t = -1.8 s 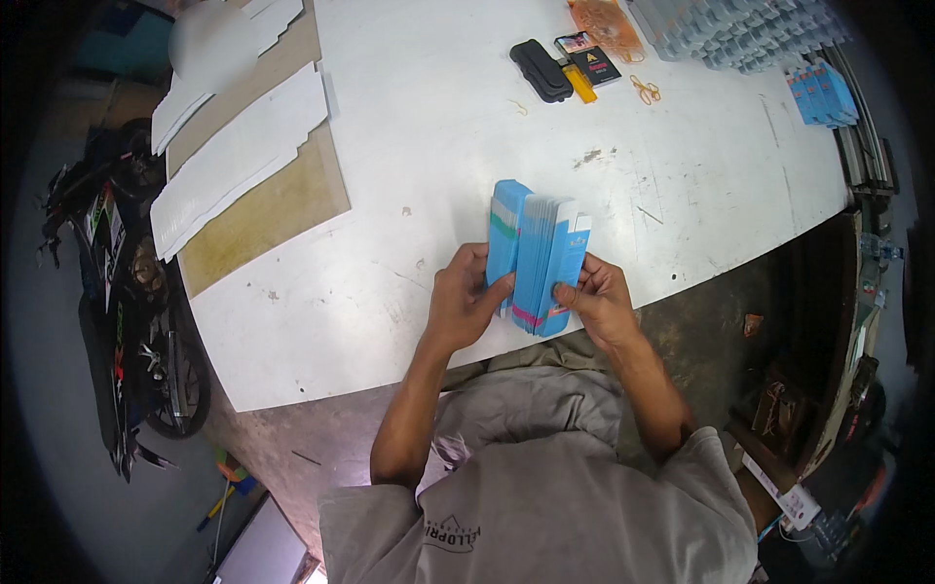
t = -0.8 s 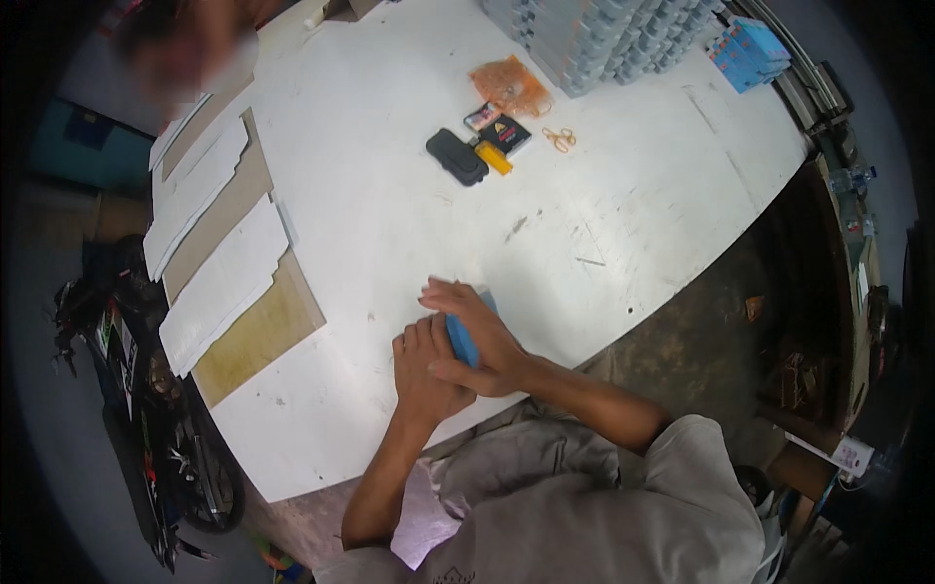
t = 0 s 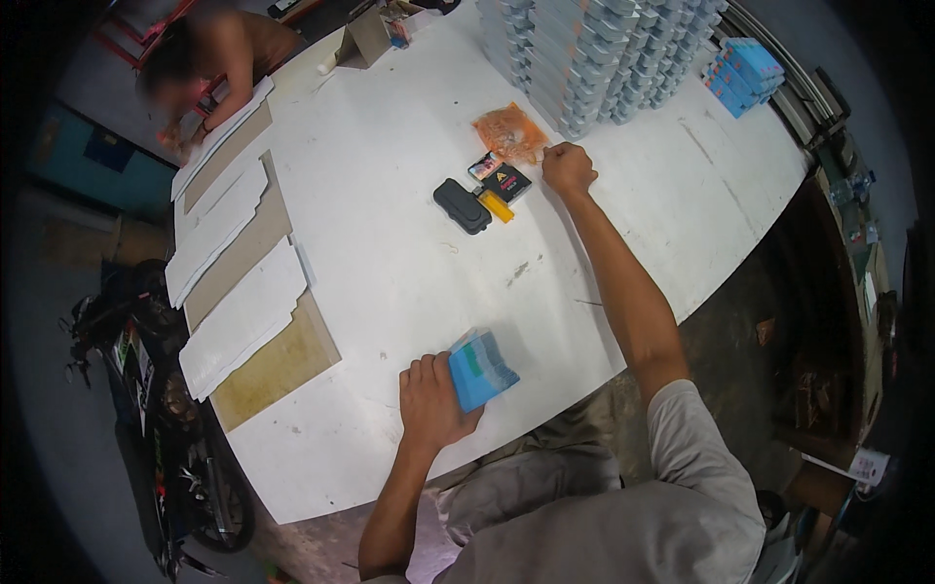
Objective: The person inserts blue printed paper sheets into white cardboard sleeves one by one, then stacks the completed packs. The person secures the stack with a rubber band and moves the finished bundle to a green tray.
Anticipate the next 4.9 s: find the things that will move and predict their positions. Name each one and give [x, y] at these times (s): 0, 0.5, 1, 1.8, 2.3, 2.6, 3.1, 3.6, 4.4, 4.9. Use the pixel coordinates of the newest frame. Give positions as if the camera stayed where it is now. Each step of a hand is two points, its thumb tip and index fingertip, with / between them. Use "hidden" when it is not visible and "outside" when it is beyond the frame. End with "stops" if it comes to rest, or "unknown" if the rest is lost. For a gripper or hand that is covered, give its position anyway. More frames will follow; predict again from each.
stack of blue printed folded cartons: [473, 375] [475, 375] [474, 375] [474, 374] [476, 373] [476, 373] [477, 372] [479, 371] [444, 409] [450, 405]
small bunch of rubber bands: hidden hidden hidden hidden hidden hidden [514, 158] [548, 179] stops
single rubber band: hidden hidden hidden hidden hidden hidden hidden hidden [483, 383] [482, 439]
left hand: [477, 397]/[449, 355] [475, 399]/[450, 356] [479, 399]/[450, 354] [478, 400]/[449, 356] [479, 401]/[450, 354] [479, 401]/[449, 354] [480, 398]/[450, 354] [478, 394]/[454, 359] [465, 435]/[429, 394] [467, 431]/[435, 387]
right hand: [544, 151]/[551, 157] [541, 168]/[542, 160] [528, 160]/[533, 151] [530, 154]/[527, 142] [524, 152]/[522, 150] [527, 159]/[517, 154] [518, 164]/[517, 160] [553, 173]/[553, 170] [485, 443]/[468, 369] [476, 454]/[467, 374]

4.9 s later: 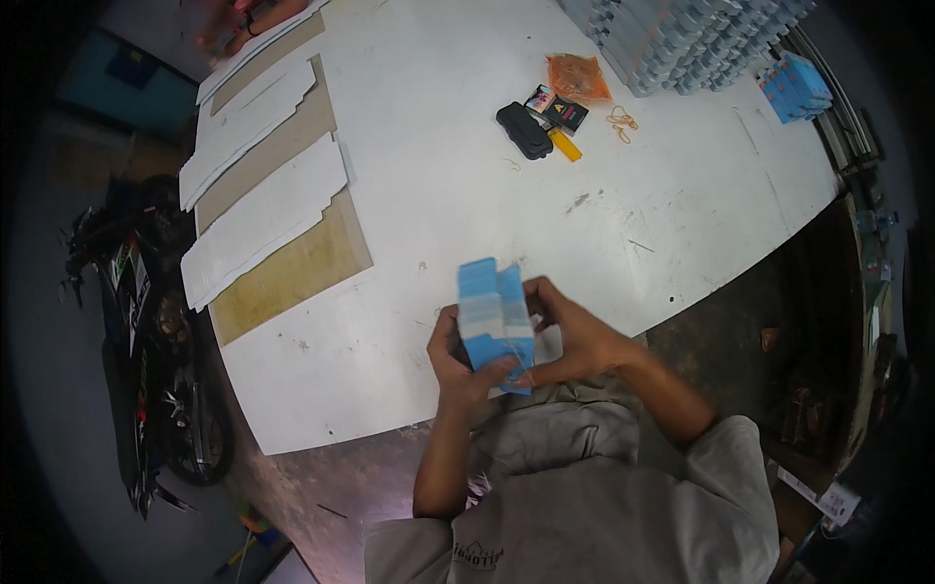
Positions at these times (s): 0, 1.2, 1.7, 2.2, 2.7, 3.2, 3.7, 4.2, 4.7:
stack of blue printed folded cartons: [495, 324] [526, 320] [514, 325] [509, 324] [508, 327] [517, 335] [503, 330] [497, 326] [505, 314]
left hand: [514, 353]/[481, 303] [534, 337]/[508, 288] [503, 359]/[484, 302] [476, 373]/[463, 297] [434, 387]/[406, 314] [441, 407]/[429, 314] [486, 394]/[430, 331] [488, 361]/[430, 326] [504, 363]/[437, 327]
right hand: [518, 382]/[513, 296] [533, 339]/[511, 277] [537, 347]/[515, 295] [539, 350]/[519, 284] [582, 307]/[574, 253] [557, 366]/[579, 288] [542, 360]/[561, 283] [519, 364]/[560, 290] [537, 344]/[579, 261]

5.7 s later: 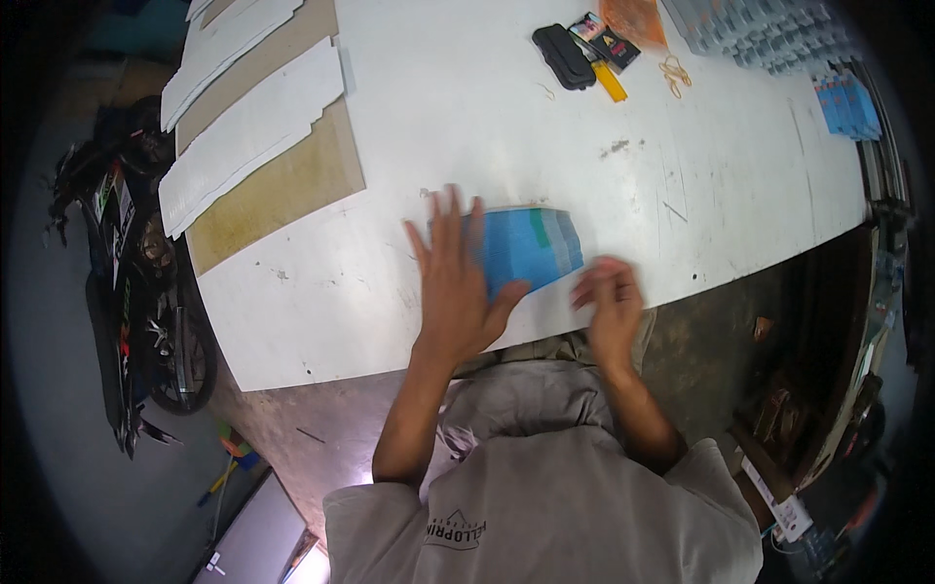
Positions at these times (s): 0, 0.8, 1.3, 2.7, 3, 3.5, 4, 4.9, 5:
left hand: [524, 276]/[462, 202] [538, 292]/[485, 220] [520, 255]/[469, 224] [540, 284]/[492, 211] [480, 311]/[421, 211] [493, 313]/[438, 222] [535, 287]/[476, 223] [527, 286]/[476, 230] [527, 286]/[475, 230]
right hand: [590, 275]/[591, 260] [524, 297]/[519, 288] [516, 290]/[502, 286] [619, 262]/[619, 254] [596, 244]/[588, 193] [575, 230]/[566, 183] [523, 298]/[523, 287] [495, 342]/[483, 333] [507, 331]/[497, 322]

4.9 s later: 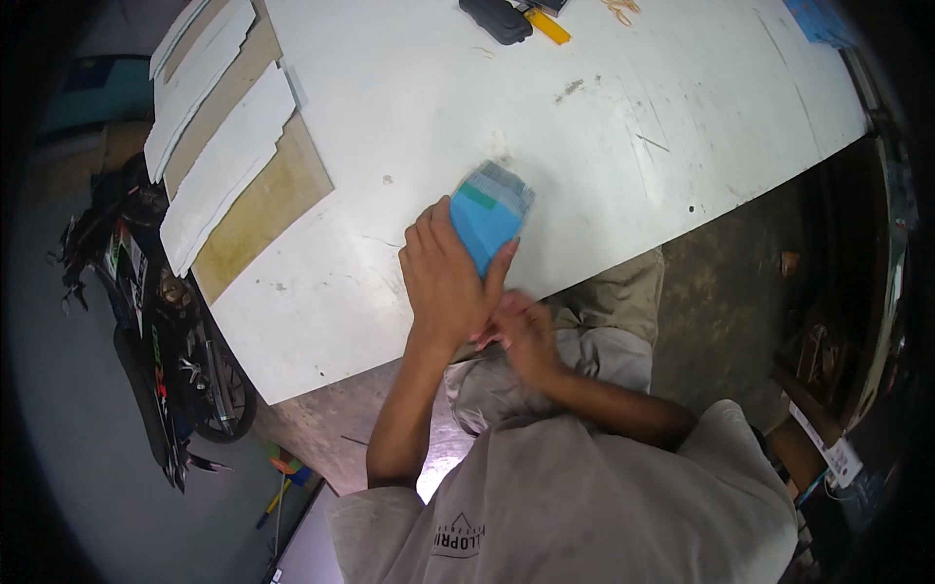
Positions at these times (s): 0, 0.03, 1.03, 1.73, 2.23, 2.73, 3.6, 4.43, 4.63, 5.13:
stack of blue printed folded cartons: [479, 226] [480, 228] [484, 220] [488, 222] [492, 233] [478, 232] [447, 237] [457, 237] stops
left hand: [509, 246]/[445, 200] [509, 246]/[444, 200] [511, 237]/[454, 187] [510, 246]/[447, 184] [502, 286]/[413, 197] [446, 262]/[398, 185] [482, 222]/[394, 197] [480, 229]/[411, 191] [481, 228]/[413, 191] [451, 230]/[381, 207]
right hand: [489, 309]/[478, 302] [500, 296]/[490, 289] [501, 301]/[492, 305] [551, 244]/[542, 244] [594, 192]/[588, 160] [537, 232]/[538, 177] [495, 224]/[493, 218] [506, 196]/[508, 191] [528, 210]/[527, 206] [531, 238]/[522, 236]

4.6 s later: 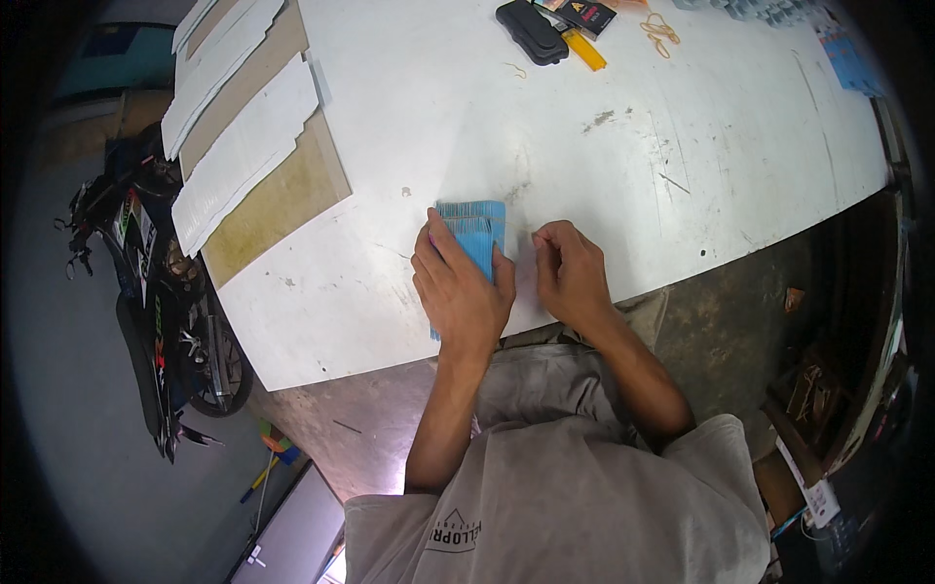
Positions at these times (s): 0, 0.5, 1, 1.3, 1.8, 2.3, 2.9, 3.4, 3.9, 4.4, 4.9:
stack of blue printed folded cartons: [469, 260] [468, 265] [486, 257] [486, 252] [545, 273] [528, 274] [539, 274] [554, 252] [506, 243] [449, 265] [427, 280]
single rubber band: hidden hidden hidden hidden [538, 273] [518, 283] [535, 277] [570, 237] [513, 231] [495, 237] hidden
left hand: [494, 252]/[431, 210] [465, 255]/[397, 223] [506, 281]/[443, 222] [510, 272]/[438, 223] [555, 347]/[495, 241] [505, 325]/[495, 261] [516, 318]/[506, 231] [545, 308]/[495, 258] [534, 297]/[458, 236] [459, 315]/[364, 244] [428, 344]/[367, 279]
right hand: [542, 239]/[542, 235] [542, 267]/[534, 263] [501, 332]/[504, 269] [564, 300]/[559, 255] [600, 302]/[544, 242] [602, 279]/[538, 238] [609, 248]/[559, 230] [679, 239]/[595, 198] [593, 235]/[542, 192] [494, 290]/[502, 188] [463, 281]/[460, 189]

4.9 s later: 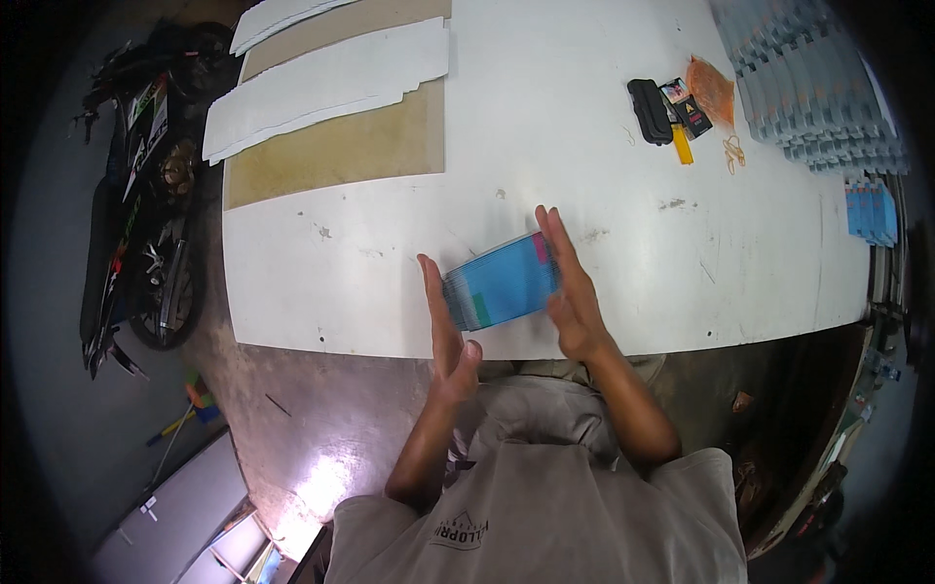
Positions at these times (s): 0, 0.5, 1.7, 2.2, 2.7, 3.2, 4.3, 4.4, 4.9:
stack of blue printed folded cartons: [503, 282] [373, 279] [263, 298] [263, 298] [263, 298] [263, 298] hidden hidden hidden
yellow-stained cardboard board: [335, 145] [335, 145] [407, 221] [450, 255] [675, 271] [740, 289] [739, 211] [749, 203] [778, 153]
fanned stack of white carton blanks: [327, 86] [327, 86] [425, 145] [519, 227] [707, 319] [725, 335] [734, 271] [742, 266] [733, 272]
left hand: [489, 343]/[424, 261] [397, 299]/[337, 280] [403, 270]/[377, 264] [408, 276]/[394, 267] [667, 267]/[651, 231] [729, 264]/[731, 227] [735, 203]/[718, 161] [748, 198]/[731, 156] [798, 137]/[801, 102]
right hand: [548, 294]/[558, 212] [453, 218]/[460, 163] [501, 110]/[527, 115] [605, 255]/[593, 263] [718, 378]/[719, 362] [720, 386]/[719, 375] [723, 347]/[718, 339] [713, 353]/[709, 344] [702, 372]/[698, 363]

